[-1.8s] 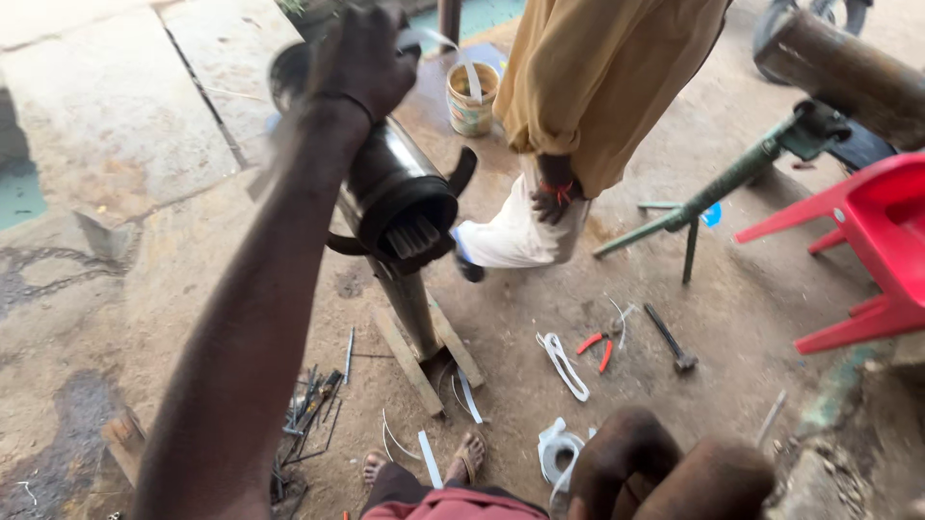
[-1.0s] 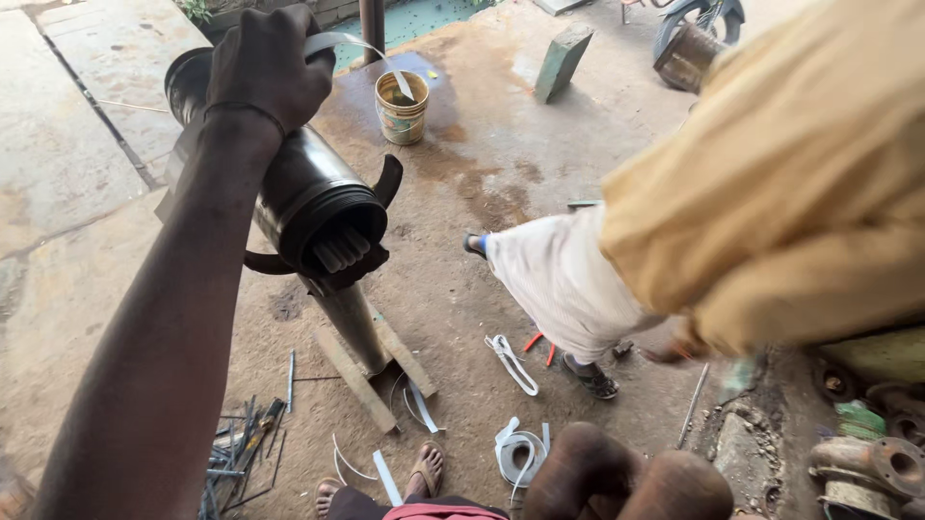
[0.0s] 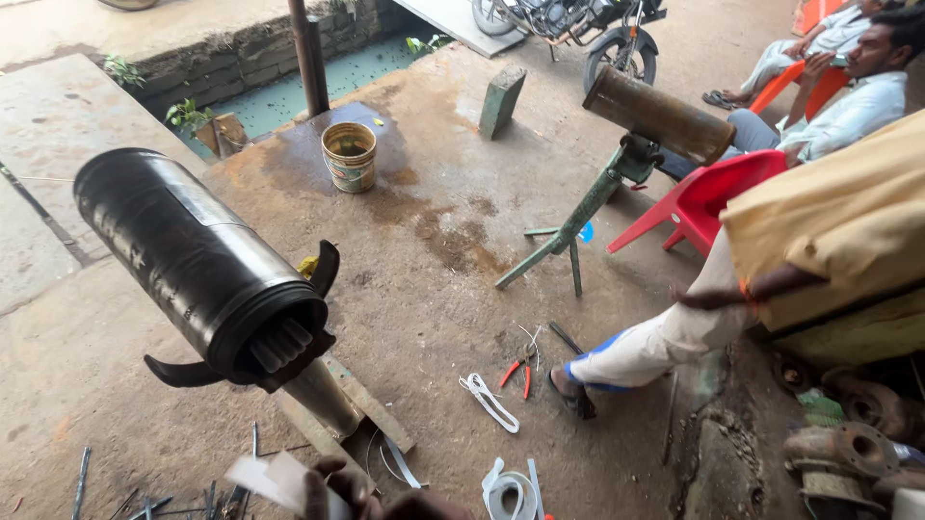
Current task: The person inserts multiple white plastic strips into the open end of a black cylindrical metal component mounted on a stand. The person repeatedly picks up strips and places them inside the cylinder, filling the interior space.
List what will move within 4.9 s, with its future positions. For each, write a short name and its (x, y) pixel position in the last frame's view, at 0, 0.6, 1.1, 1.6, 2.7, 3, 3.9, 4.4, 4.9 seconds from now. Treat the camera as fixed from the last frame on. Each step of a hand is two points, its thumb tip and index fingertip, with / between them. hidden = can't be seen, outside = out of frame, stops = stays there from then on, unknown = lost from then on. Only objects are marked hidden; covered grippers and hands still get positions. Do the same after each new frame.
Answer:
white plastic strip: (286, 485) (263, 462) (305, 463) (342, 462) (343, 476) (369, 475) (422, 488) (438, 507) (441, 505)
white plastic strip: hidden (470, 431) (377, 504) (396, 517) outside outside outside outside outside
left hand: (305, 475)/(340, 460) (333, 460)/(351, 446) (360, 475)/(374, 457) (392, 492)/(403, 467) outside/(417, 498) outside/(422, 508) outside/(412, 507) outside/(396, 502) outside/(388, 500)
right hand: outside/(393, 508) (454, 467)/(438, 472) outside outside/(425, 513) outside/(447, 507) outside outside outside outside

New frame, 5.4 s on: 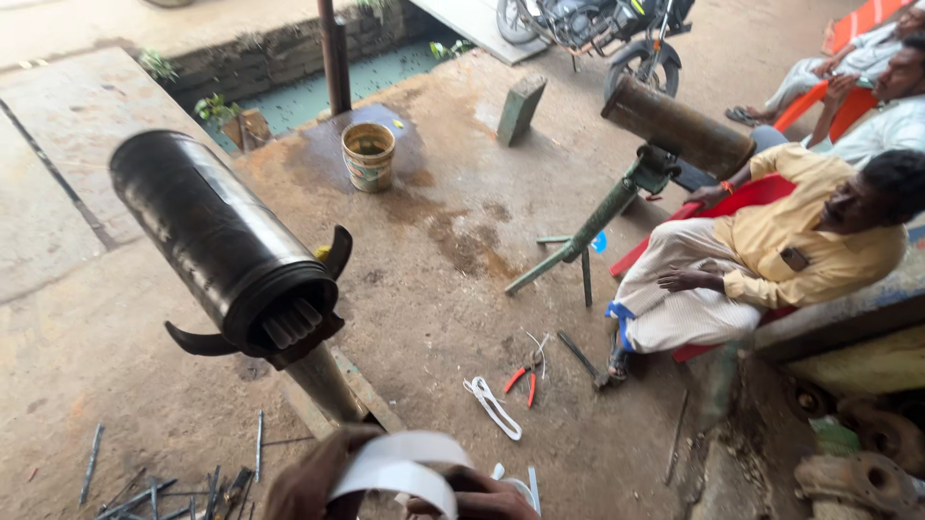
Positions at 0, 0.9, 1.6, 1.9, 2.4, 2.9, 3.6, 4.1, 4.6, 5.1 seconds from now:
white plastic strip: (402, 449) (340, 151) (329, 135) (340, 123) (326, 130) (318, 130) (312, 134) (298, 136) (308, 135) (322, 134)
white plastic strip: (397, 480) (391, 471) (372, 467) (385, 477) (313, 312) (320, 327) (282, 331) (281, 331) (291, 322) (321, 334)
left hand: (381, 461)/(379, 428) (314, 154)/(309, 156) (313, 151)/(322, 152) (329, 143)/(320, 142) (298, 142)/(306, 134) (291, 145)/(297, 138) (274, 146)/(283, 122) (269, 155)/(276, 137) (270, 157)/(279, 130) (286, 159)/(295, 135)
right hand: outside/(418, 503) (400, 473)/(382, 457) (328, 367)/(305, 342) (339, 361)/(314, 329) (341, 353)/(313, 315) (302, 359)/(271, 318) (286, 355)/(254, 324) (289, 353)/(241, 321) (290, 350)/(264, 313) (298, 365)/(276, 323)

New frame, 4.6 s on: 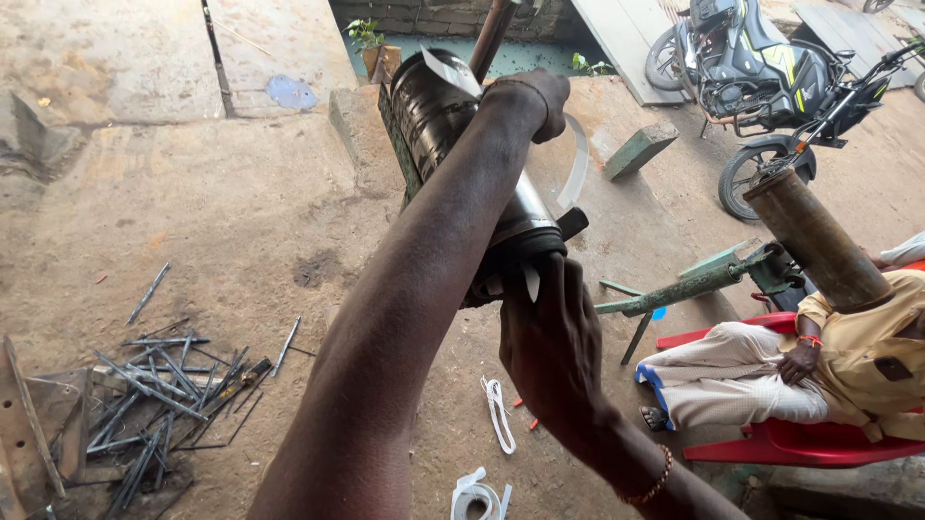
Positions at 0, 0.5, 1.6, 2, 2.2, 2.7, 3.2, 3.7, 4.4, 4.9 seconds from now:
white plastic strip: (575, 127) (577, 129) (582, 130) (583, 130) (584, 131) (585, 133) (586, 135) stops
white plastic strip: (530, 282) (568, 306) (562, 317) (552, 295) (562, 311) (554, 305) (556, 312) (560, 307) (566, 315) (572, 321)
left hand: (538, 131)/(548, 110) (541, 137)/(548, 118) (553, 140)/(552, 118) (554, 135)/(553, 120) (556, 131)/(555, 118) (566, 131)/(559, 114) (560, 129)/(557, 121) (555, 139)/(555, 125) (557, 137)/(555, 131) (562, 134)/(558, 123)
right hand: (514, 303)/(515, 264) (532, 321)/(537, 280) (549, 342)/(569, 320) (543, 317)/(554, 304) (543, 324)/(561, 302) (542, 314)/(559, 308) (554, 340)/(575, 336) (552, 339)/(574, 331) (552, 331)/(575, 325) (579, 390)/(591, 381)

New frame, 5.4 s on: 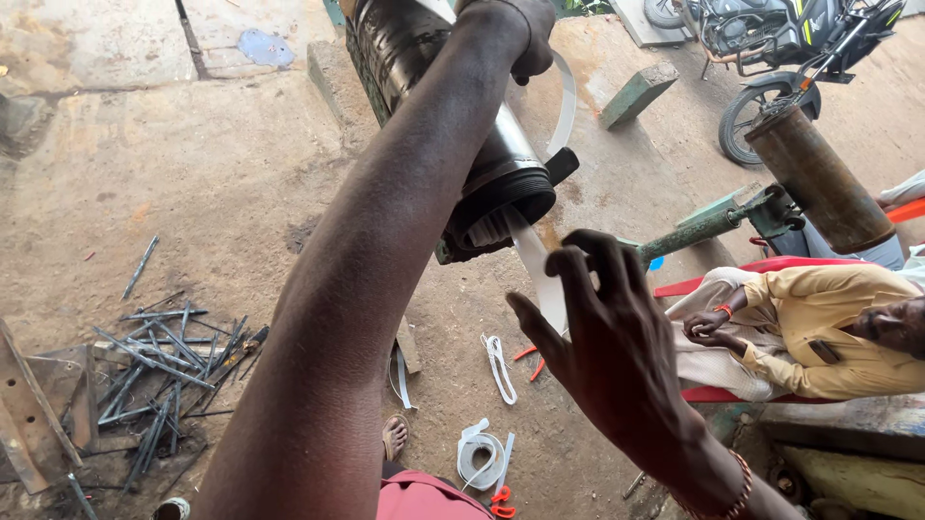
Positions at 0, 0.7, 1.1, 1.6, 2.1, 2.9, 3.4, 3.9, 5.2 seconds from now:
white plastic strip: (538, 272) (520, 231) (533, 247) (531, 234) (523, 225) (506, 235) (496, 237) (506, 236) (518, 223)
left hand: (530, 70)/(522, 55) (539, 69)/(529, 52) (543, 64)/(531, 50) (549, 60)/(536, 51) (556, 57)/(541, 52) unknown
right hand: (515, 305)/(558, 272) (516, 255)/(528, 246) (532, 286)/(555, 287) (531, 279)/(554, 273) (521, 264)/(537, 244) (519, 297)/(526, 273) (502, 302)/(504, 267) (507, 304)/(519, 254) (521, 276)/(524, 252)

